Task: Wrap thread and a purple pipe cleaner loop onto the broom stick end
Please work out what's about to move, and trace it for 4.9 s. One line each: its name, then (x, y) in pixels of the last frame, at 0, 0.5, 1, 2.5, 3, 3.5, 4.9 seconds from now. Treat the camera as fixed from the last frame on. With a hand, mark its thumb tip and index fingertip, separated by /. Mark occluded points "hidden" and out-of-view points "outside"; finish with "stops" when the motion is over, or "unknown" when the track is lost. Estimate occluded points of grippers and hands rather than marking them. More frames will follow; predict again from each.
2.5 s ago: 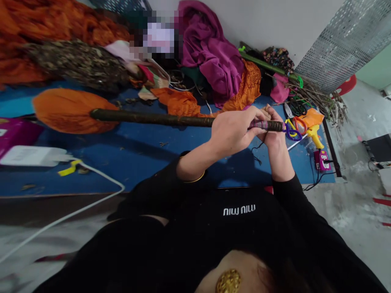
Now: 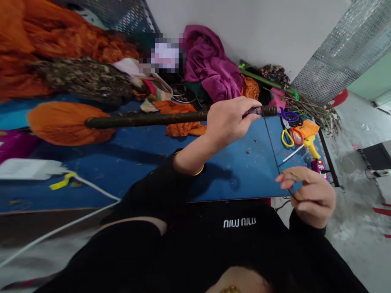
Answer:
broom with dark stick and orange-wrapped head: (156, 119) (149, 119) (147, 119) (159, 124) (167, 128) stops
black thread: (273, 151) (268, 133) (262, 138) (262, 151) (266, 129) (268, 131) (269, 143)
left hand: (255, 114)/(261, 107) (256, 113)/(262, 105) (257, 113)/(262, 105) (257, 127)/(259, 120) (262, 137)/(261, 132) (261, 138)/(262, 131) (260, 138)/(265, 131)
right hand: (300, 209)/(295, 212) (290, 131)/(286, 139) (272, 130)/(269, 125) (276, 120)/(278, 130) (267, 107)/(270, 120) (277, 107)/(273, 122) (278, 167)/(267, 172)

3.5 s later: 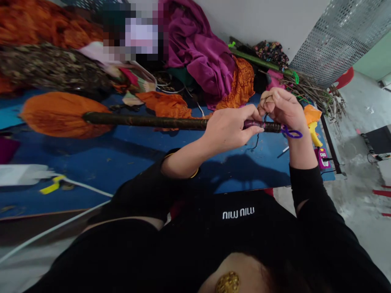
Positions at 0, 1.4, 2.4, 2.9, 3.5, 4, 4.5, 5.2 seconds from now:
broom with dark stick and orange-wrapped head: (153, 121) (151, 123) (149, 124) (141, 117) (138, 116) (144, 119) (148, 122) (143, 123)
black thread: (265, 120) (266, 134) (265, 136) (255, 141) (257, 114) (248, 146) (255, 139) (282, 150)
left hand: (259, 128)/(259, 120) (257, 128)/(262, 120) (259, 129)/(265, 123) (260, 117)/(257, 112) (258, 116)/(257, 110) (258, 124)/(257, 118) (256, 128)/(261, 121) (258, 123)/(264, 119)
right hand: (273, 90)/(271, 110) (277, 160)/(265, 165) (248, 162)/(247, 164) (236, 179)/(242, 176) (267, 135)/(267, 130) (256, 125)/(261, 138) (266, 104)/(268, 120) (287, 147)/(291, 154)

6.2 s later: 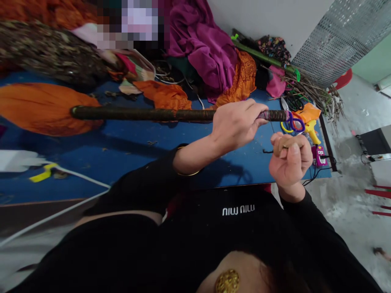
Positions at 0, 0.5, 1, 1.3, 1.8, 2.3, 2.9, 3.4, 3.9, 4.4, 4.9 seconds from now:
black thread: (272, 147) (267, 130) (264, 128) (272, 151) (273, 151) (264, 134) (263, 133) (263, 132) (259, 138) (258, 129) (272, 132)
left hand: (268, 120)/(264, 112) (260, 121)/(264, 114) (257, 121)/(263, 115) (259, 125)/(267, 118) (259, 125)/(266, 117) (258, 125)/(265, 119) (265, 122)/(263, 116) (262, 134)/(261, 128) (256, 146)/(254, 137) (253, 140)/(254, 128) (255, 136)/(261, 129)
right hand: (292, 146)/(282, 159) (262, 155)/(255, 158) (259, 153)/(254, 155) (306, 139)/(295, 158) (305, 138)/(295, 157) (262, 155)/(258, 164) unknown

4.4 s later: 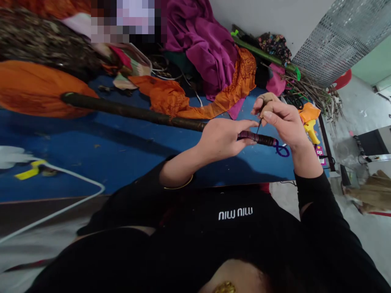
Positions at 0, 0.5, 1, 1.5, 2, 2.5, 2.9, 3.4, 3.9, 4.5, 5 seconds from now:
black thread: (258, 128) (272, 131) (259, 138) (261, 139) (258, 139) (263, 140) (265, 141) (262, 141) (256, 140) (256, 132) (259, 134)
left hand: (252, 139)/(254, 127) (254, 135)/(261, 128) (254, 133)/(259, 127) (252, 133)/(259, 128) (252, 132)/(258, 126) (253, 133)/(258, 127) (253, 134)/(258, 128) (253, 134)/(258, 127) (251, 134)/(258, 129) (258, 132)/(258, 125) (260, 129)/(260, 122)
right hand: (262, 112)/(264, 125) (283, 128)/(283, 139) (255, 154)/(253, 160) (280, 151)/(268, 161) (257, 158)/(254, 166) (276, 154)/(269, 165) (282, 152)/(273, 166) (275, 151)/(268, 167) (256, 157)/(252, 167) (246, 153)/(247, 158) (258, 114)/(259, 128)

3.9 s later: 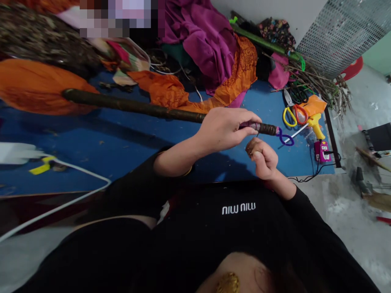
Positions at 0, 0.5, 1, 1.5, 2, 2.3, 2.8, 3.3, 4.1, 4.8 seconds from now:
broom with dark stick and orange-wrapped head: (142, 108) (142, 105) (139, 103) (139, 112) (141, 109) (139, 108) (139, 106) (142, 102) (121, 83) (125, 85)
black thread: (257, 135) (257, 127) (260, 129) (257, 129) (260, 123) (260, 131) (258, 135) (259, 125) (253, 105) (259, 106)
left hand: (252, 129)/(259, 124) (259, 126)/(259, 120) (260, 123)/(260, 116) (254, 136)/(253, 127) (252, 133)/(256, 127) (253, 132)/(258, 126) (253, 128)/(257, 122) (257, 122)/(258, 115) (262, 97)/(260, 92) (253, 101)/(258, 93)
right hand: (256, 153)/(253, 163) (247, 148)/(247, 154) (258, 107)/(260, 122) (260, 91)/(265, 111) (266, 113)/(266, 125) (263, 131)/(262, 135) (255, 142)/(257, 147) (257, 127)/(257, 130) (260, 135)/(248, 139) (287, 104)/(283, 121)

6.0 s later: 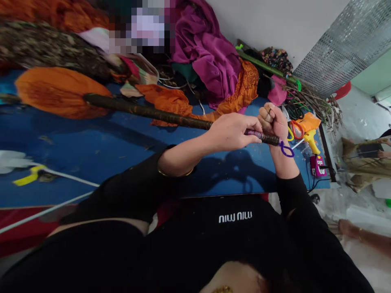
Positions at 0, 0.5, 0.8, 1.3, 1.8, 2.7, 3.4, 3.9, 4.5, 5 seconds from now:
broom with dark stick and orange-wrapped head: (152, 113) (152, 114) (151, 114) (151, 116) (151, 116) (155, 117) (154, 117) (158, 118) (147, 112) (147, 109)
black thread: (263, 128) (266, 125) (268, 132) (268, 138) (266, 139) (271, 142) (269, 141) (266, 142) (260, 135) (263, 134)
yellow hot glue gun: (310, 138) (310, 138) (310, 138) (310, 138) (310, 138) (310, 138) (310, 138) (310, 138) (310, 138) (320, 136)
left hand: (257, 140)/(258, 135) (257, 139)/(258, 136) (259, 135)/(263, 129) (261, 134)/(264, 128) (260, 133)/(264, 128) (261, 135)/(265, 128) (261, 135)/(265, 131) (258, 135)/(264, 130) (257, 128)/(263, 123) (258, 129)/(264, 125)
right hand: (274, 95)/(271, 116) (280, 117)/(274, 132) (274, 135)/(270, 136) (274, 143)/(266, 151) (266, 148)/(261, 154) (281, 147)/(272, 157) (279, 147)/(270, 157) (267, 153)/(260, 157) (308, 145)/(311, 142) (314, 146)/(318, 139)

